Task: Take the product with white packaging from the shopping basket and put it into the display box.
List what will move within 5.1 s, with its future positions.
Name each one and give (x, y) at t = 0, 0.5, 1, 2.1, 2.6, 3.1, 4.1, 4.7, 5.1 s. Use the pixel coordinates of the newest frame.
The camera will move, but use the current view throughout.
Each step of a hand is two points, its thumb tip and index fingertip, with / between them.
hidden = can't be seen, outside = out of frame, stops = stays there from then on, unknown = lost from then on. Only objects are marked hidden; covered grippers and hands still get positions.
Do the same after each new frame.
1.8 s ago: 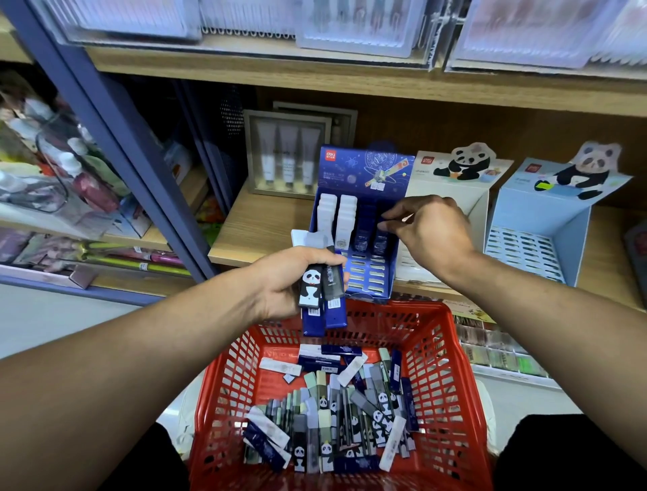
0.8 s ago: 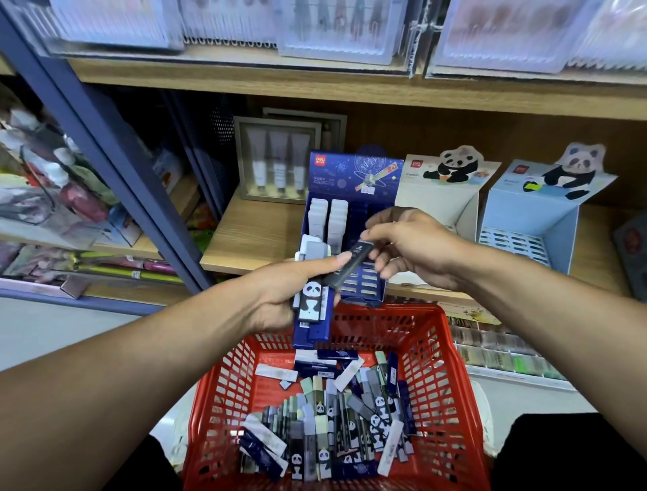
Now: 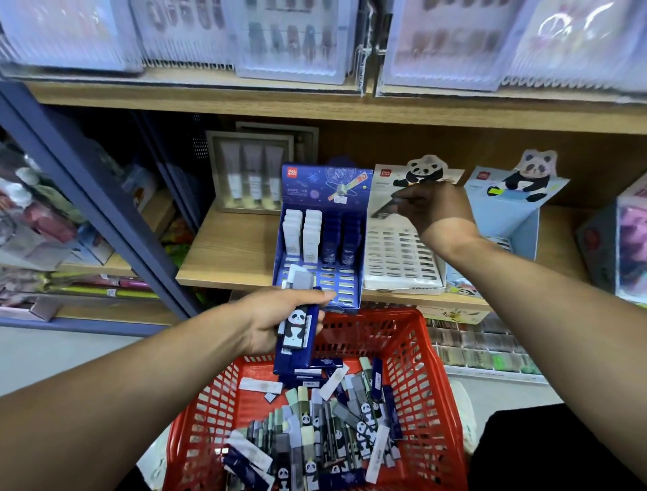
dark gray panda lead case: (389, 208) (381, 219) (379, 220) (364, 213) stops
navy blue lead case: hidden hidden hidden hidden hidden hidden (321, 341) (331, 291) (321, 275)
gray panda lead case: (296, 320) (299, 326) (300, 327) (304, 327) (304, 327) (303, 322) (308, 315) (304, 311) (290, 307)
navy blue lead case: hidden hidden hidden hidden hidden hidden hidden (298, 351) (281, 344)
cream panda display box: (406, 232) (406, 232) (406, 232) (412, 237) (409, 233) (392, 224) stops
light blue panda display box: (500, 229) (500, 229) (500, 229) (500, 229) (500, 229) (486, 230) (469, 224) stops
left hand: (337, 299)/(332, 309) (341, 307)/(338, 316) (342, 309)/(341, 317) (346, 308)/(343, 318) (346, 306)/(343, 316) (344, 302)/(342, 314) (345, 282)/(349, 292) (339, 281)/(344, 294) (319, 277)/(322, 291)
right hand: (395, 202)/(393, 199) (389, 210)/(381, 207) (395, 205)/(386, 203) (391, 303)/(388, 262) (388, 285)/(390, 257) (449, 261)/(441, 264) (310, 317)/(323, 282) (335, 284)/(334, 282) (326, 258)/(327, 258)

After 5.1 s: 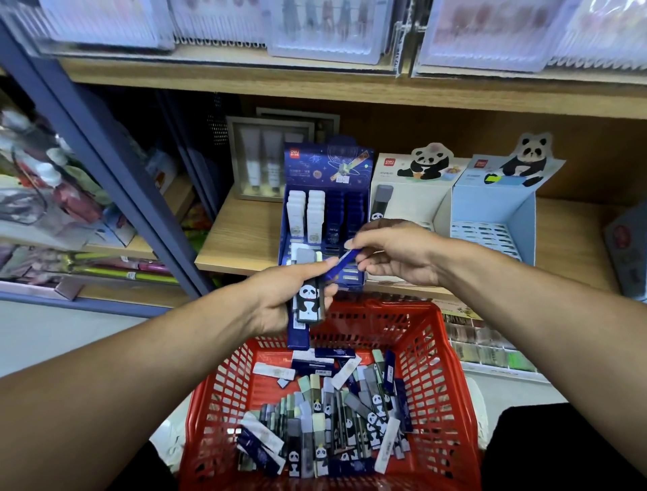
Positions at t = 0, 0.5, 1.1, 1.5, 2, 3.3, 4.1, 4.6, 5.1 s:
navy blue lead case: (341, 263) (347, 231) (331, 238) (333, 230) stops
gray panda lead case: (308, 294) (295, 289) (308, 282) (304, 272) (304, 273) (376, 250) (402, 202) (399, 204) (396, 203)
green panda lead case: hidden hidden hidden hidden hidden (313, 279) (372, 298) stops
lavender panda lead case: hidden hidden (295, 273) (284, 265) (285, 263) (300, 271) (361, 289) stops
navy blue lead case: (299, 330) (288, 322) (297, 310) (286, 306) (284, 308) (295, 319) (343, 337) stops
left hand: (338, 265)/(341, 280) (317, 259)/(314, 276) (306, 264)/(317, 268) (306, 254)/(309, 257) (308, 252)/(309, 258) (326, 259)/(331, 265) (386, 294)/(389, 281) (388, 299)/(378, 284) (385, 298)/(381, 287)
right hand: (345, 246)/(347, 246) (351, 224)/(359, 219) (332, 230)/(333, 221) (349, 223)/(337, 206) (357, 216)/(334, 207) (387, 227)/(374, 221) (414, 200)/(406, 201) (409, 202)/(403, 202) (418, 189)/(411, 176)

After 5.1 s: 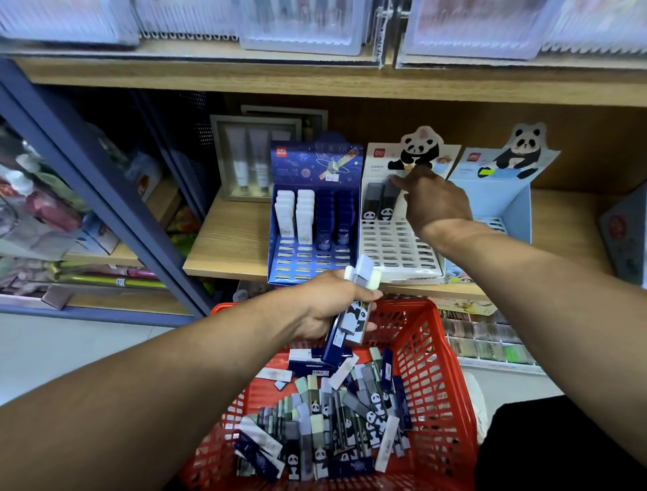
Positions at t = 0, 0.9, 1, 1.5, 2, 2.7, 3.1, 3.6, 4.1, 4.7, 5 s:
green panda lead case: (366, 303) (373, 305) (368, 304) (352, 283) (353, 289) (366, 290) (406, 213) (415, 201) (410, 205) stops
lavender panda lead case: (357, 294) (362, 294) (358, 294) (341, 274) (343, 280) (350, 279) (336, 277) (357, 271) (362, 279) (368, 294) (367, 294)
navy blue lead case: (337, 339) (342, 341) (339, 339) (335, 323) (331, 323) (338, 324) (330, 317) (347, 306) (348, 314) (349, 327) (349, 327)
white lead case: (349, 275) (353, 275) (350, 274) (327, 259) (330, 264) (333, 279) (318, 292) (334, 290) (338, 295) (342, 308) (342, 307)
left hand: (379, 300)/(375, 288) (386, 301)/(385, 288) (383, 299)/(382, 287) (360, 276)/(354, 262) (363, 283)/(361, 273) (378, 278)/(380, 271) (357, 266)/(358, 272) (356, 279)/(367, 265) (362, 286)/(367, 264) (367, 301)/(374, 275) (368, 300)/(376, 278)
right hand: (410, 185)/(402, 172) (406, 224)/(382, 181) (404, 226)/(380, 183) (436, 201)/(435, 197) (473, 266)/(457, 262) (359, 244)/(368, 247) (417, 193)/(423, 190) (424, 200)/(419, 197) (421, 200)/(415, 199) (424, 187)/(416, 185) (430, 194)/(411, 173)

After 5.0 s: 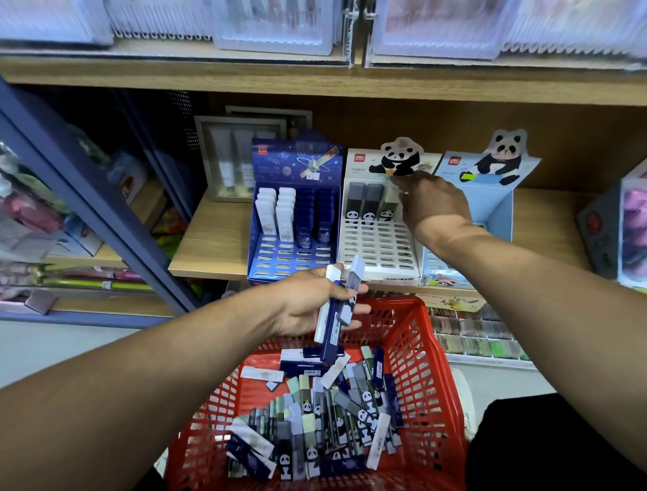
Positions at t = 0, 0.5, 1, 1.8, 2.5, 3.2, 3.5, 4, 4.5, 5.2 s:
lavender panda lead case: (351, 291) (351, 287) (351, 287) (352, 295) (353, 298) (368, 253) (416, 200) (407, 205) stops
navy blue lead case: (333, 324) (334, 321) (334, 320) (334, 327) (333, 331) (333, 296) (338, 292) (346, 294) stops
white lead case: (327, 304) (327, 302) (326, 300) (328, 308) (328, 312) (322, 280) (325, 284) (328, 293) stops
left hand: (351, 296)/(359, 275) (351, 294)/(356, 269) (351, 293)/(363, 274) (351, 302)/(349, 267) (353, 305)/(346, 265) (349, 263)/(357, 265) (350, 283)/(363, 275) (348, 288)/(359, 282) (347, 296)/(362, 284) (349, 290)/(360, 284)
right hand: (412, 192)/(393, 172) (417, 200)/(397, 179) (409, 203)/(395, 180) (416, 198)/(401, 179) (409, 201)/(401, 188) (373, 230)/(378, 223) (419, 195)/(425, 191) (412, 204)/(415, 200) (422, 186)/(414, 183) (432, 196)/(419, 181)

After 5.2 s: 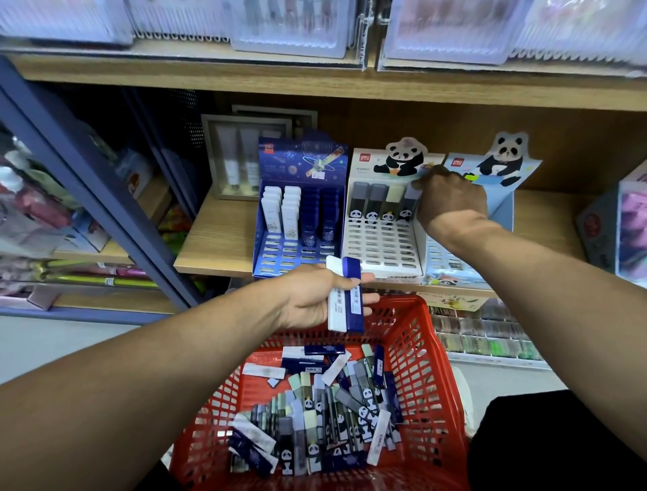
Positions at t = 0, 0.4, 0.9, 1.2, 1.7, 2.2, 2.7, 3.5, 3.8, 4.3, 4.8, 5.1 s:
navy blue lead case: (354, 295) (350, 287) (323, 259) (332, 241) (330, 228) (332, 228) (329, 228) hidden hidden hidden hidden hidden
white lead case: (336, 294) (332, 291) (307, 284) (289, 296) (276, 278) (292, 267) (295, 266) (296, 256) (293, 224) (277, 224) (276, 220) (273, 219)
left hand: (354, 288)/(364, 282) (352, 280)/(363, 277) (330, 242)/(338, 259) (289, 263)/(305, 274) (257, 254)/(273, 255) (284, 252)/(292, 248) (293, 265)/(294, 251) (294, 254)/(293, 245) (270, 272)/(263, 253) (275, 292)/(270, 258) (270, 292)/(267, 254) (273, 291)/(266, 272)
right hand: (435, 196)/(423, 182) (429, 199)/(419, 188) (338, 246)/(333, 240) (333, 218)/(344, 216) (321, 224)/(324, 213) (344, 210)/(335, 209) (339, 209)/(330, 207) (289, 233)/(290, 221) (291, 214)/(296, 205) (278, 216)/(275, 212) (280, 208)/(275, 201) (274, 225)/(260, 202)

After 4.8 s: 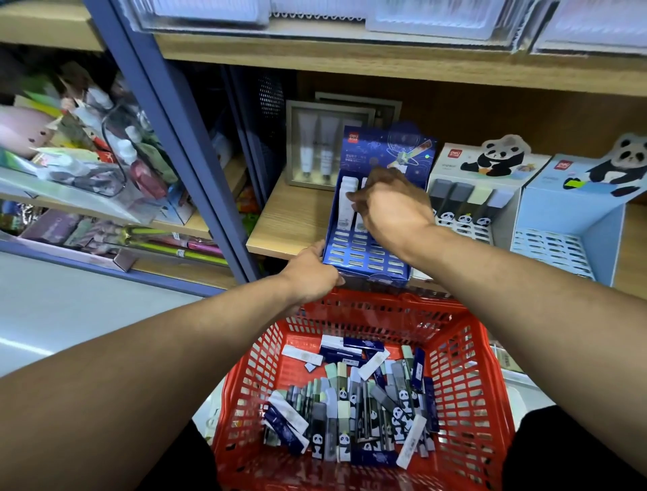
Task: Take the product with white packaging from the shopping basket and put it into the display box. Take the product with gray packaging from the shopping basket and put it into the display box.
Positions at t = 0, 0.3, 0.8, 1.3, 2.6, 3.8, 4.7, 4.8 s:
bunch of panda lead cases: (344, 412) (344, 412) (344, 412) (340, 416) (353, 405) (429, 338) (387, 294) (389, 296)
left hand: (341, 282)/(338, 243) (343, 281)/(335, 261) (314, 402)/(307, 381) (324, 409)/(305, 389) (329, 389)/(327, 376) (443, 241)/(452, 301) (402, 272)/(413, 275) (400, 272)/(414, 273)
right hand: (358, 198)/(352, 191) (353, 215)/(342, 191) (397, 399)/(385, 390) (345, 420)/(382, 389) (379, 397)/(392, 389) (438, 256)/(415, 293) (394, 258)/(383, 258) (402, 262)/(387, 259)

